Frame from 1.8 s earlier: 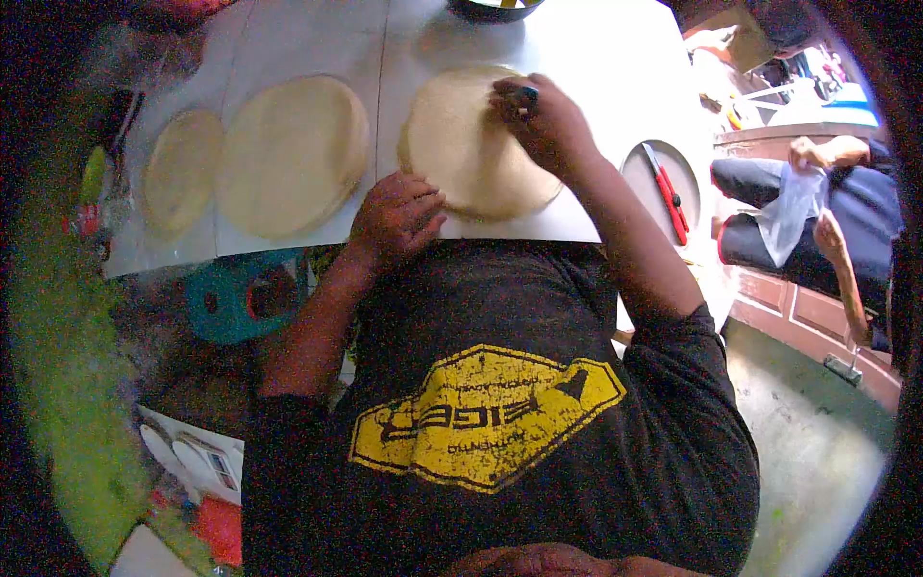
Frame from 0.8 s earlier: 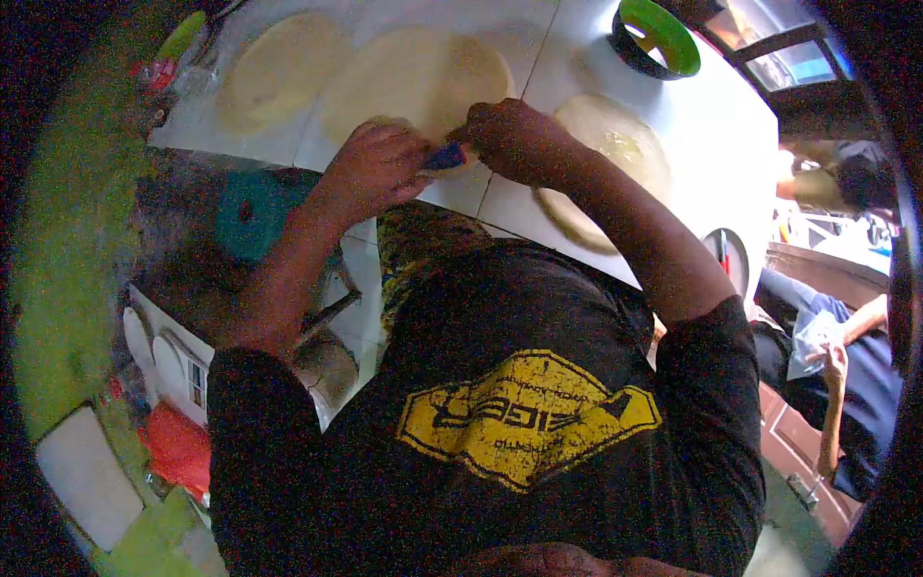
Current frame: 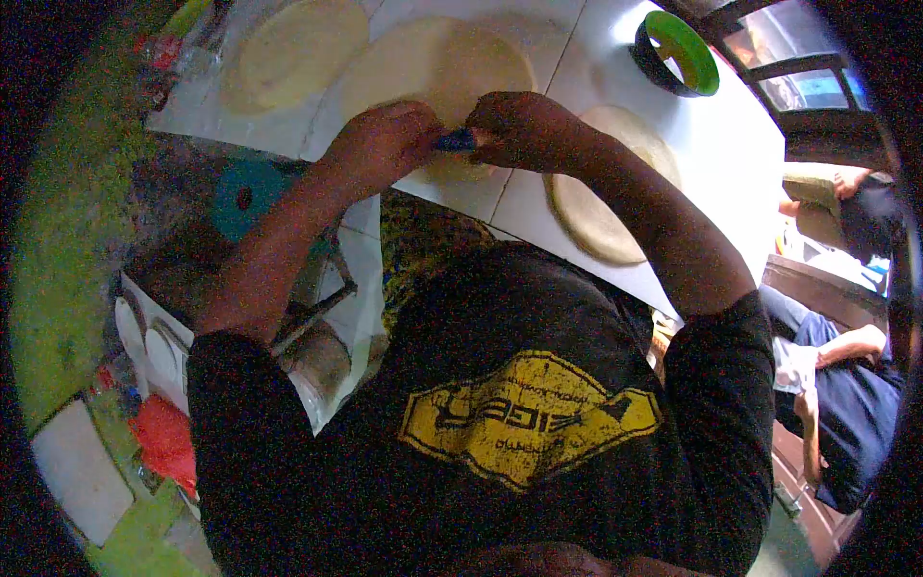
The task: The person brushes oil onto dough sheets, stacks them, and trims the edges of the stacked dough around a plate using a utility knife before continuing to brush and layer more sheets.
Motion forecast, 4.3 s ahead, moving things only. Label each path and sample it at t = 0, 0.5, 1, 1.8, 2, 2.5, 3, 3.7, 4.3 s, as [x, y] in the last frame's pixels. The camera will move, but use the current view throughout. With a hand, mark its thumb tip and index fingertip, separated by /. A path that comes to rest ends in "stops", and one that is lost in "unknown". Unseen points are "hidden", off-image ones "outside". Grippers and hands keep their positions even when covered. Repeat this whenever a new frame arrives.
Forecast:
blue-handled pastry brush: [470, 140] outside [568, 99] [640, 257] [638, 254] [629, 254] [646, 113] [660, 192] [628, 183]
round dough sheet: [438, 89] [450, 95] outside [631, 166] [630, 166] [621, 168] [630, 183] stops
left hand: [434, 147]/[434, 133] [378, 41]/[381, 32] outside [568, 208]/[584, 198] [562, 204]/[580, 194] [555, 208]/[570, 198] [556, 224]/[568, 207] [435, 179]/[444, 150] [433, 193]/[458, 171]
right hand: [483, 157]/[484, 139] [485, 16]/[506, 11] [742, 25]/[747, 11] [644, 253]/[640, 241] [642, 251]/[638, 240] [638, 249]/[634, 240] [644, 120]/[648, 120] [643, 178]/[646, 164] [612, 185]/[600, 160]

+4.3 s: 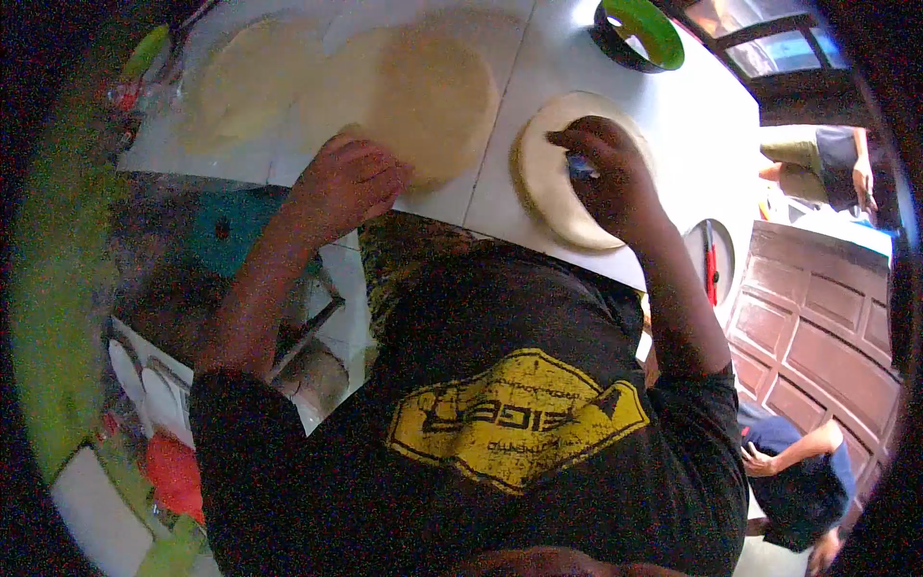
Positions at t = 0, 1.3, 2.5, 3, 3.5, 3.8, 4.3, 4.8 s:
blue-handled pastry brush: [583, 163] [427, 180] [358, 167] [366, 102] outside outside [711, 102] [587, 222]
round dough sheet: [399, 105] [399, 105] [391, 88] [398, 92] outside outside [627, 66] [563, 147]
left hand: [387, 199]/[408, 175] [369, 188]/[381, 171] [355, 172]/[345, 166] [324, 121]/[329, 103] outside outside [577, 51]/[568, 45] [496, 175]/[516, 165]
right hand: [567, 167]/[550, 144] [437, 186]/[433, 168] [368, 174]/[386, 163] [376, 114]/[393, 106] outside outside/[683, 2] [690, 114]/[691, 108] [596, 218]/[592, 209]

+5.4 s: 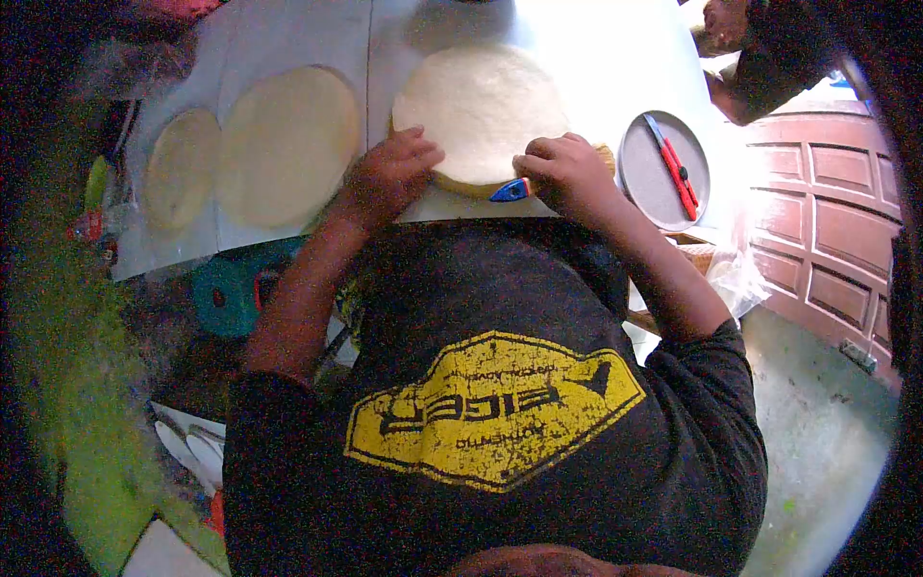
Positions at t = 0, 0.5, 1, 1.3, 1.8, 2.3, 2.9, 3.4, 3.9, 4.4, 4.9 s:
blue-handled pastry brush: [529, 186] [517, 74] [472, 156] [480, 196] [476, 121] [529, 64] [314, 188] [296, 204] [289, 187] [210, 46] [358, 15]
round dough sheet: [288, 150] [288, 150] [288, 150] [288, 150] [288, 150] [288, 150] [288, 150] [225, 147] [238, 144] [232, 140] [318, 77]
left hand: [426, 174]/[437, 157] [429, 194]/[432, 166] [432, 202]/[432, 173] [430, 198]/[429, 172] [379, 232]/[374, 209] [292, 225]/[284, 201] [261, 235]/[262, 204] [261, 226]/[276, 190] [253, 200]/[252, 185] [180, 128]/[182, 119] unknown
right hand: [538, 180]/[527, 170] [513, 90]/[497, 64] [472, 143]/[464, 129] [496, 162]/[477, 148] [470, 123]/[454, 107] [504, 72]/[499, 65] [322, 184]/[316, 172] [302, 204]/[304, 182] [303, 185]/[313, 170] [221, 61]/[231, 36] unknown

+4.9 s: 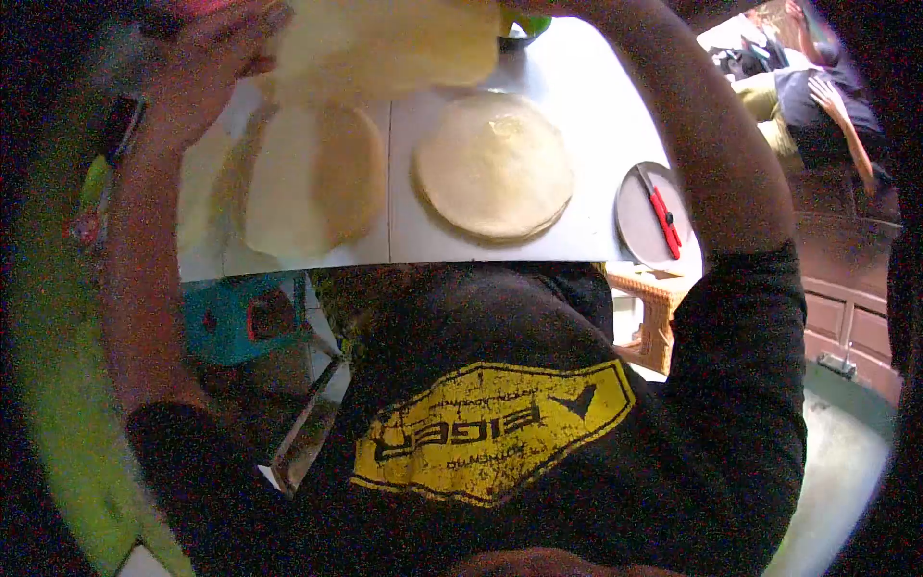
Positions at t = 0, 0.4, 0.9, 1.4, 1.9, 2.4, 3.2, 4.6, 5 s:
blue-handled pastry brush: [397, 74] [526, 104] [498, 217] [495, 226] [487, 81] [476, 66] [453, 141] [494, 240] [414, 171]
round dough sheet: [366, 127] [451, 99] [446, 147] [449, 160] stops

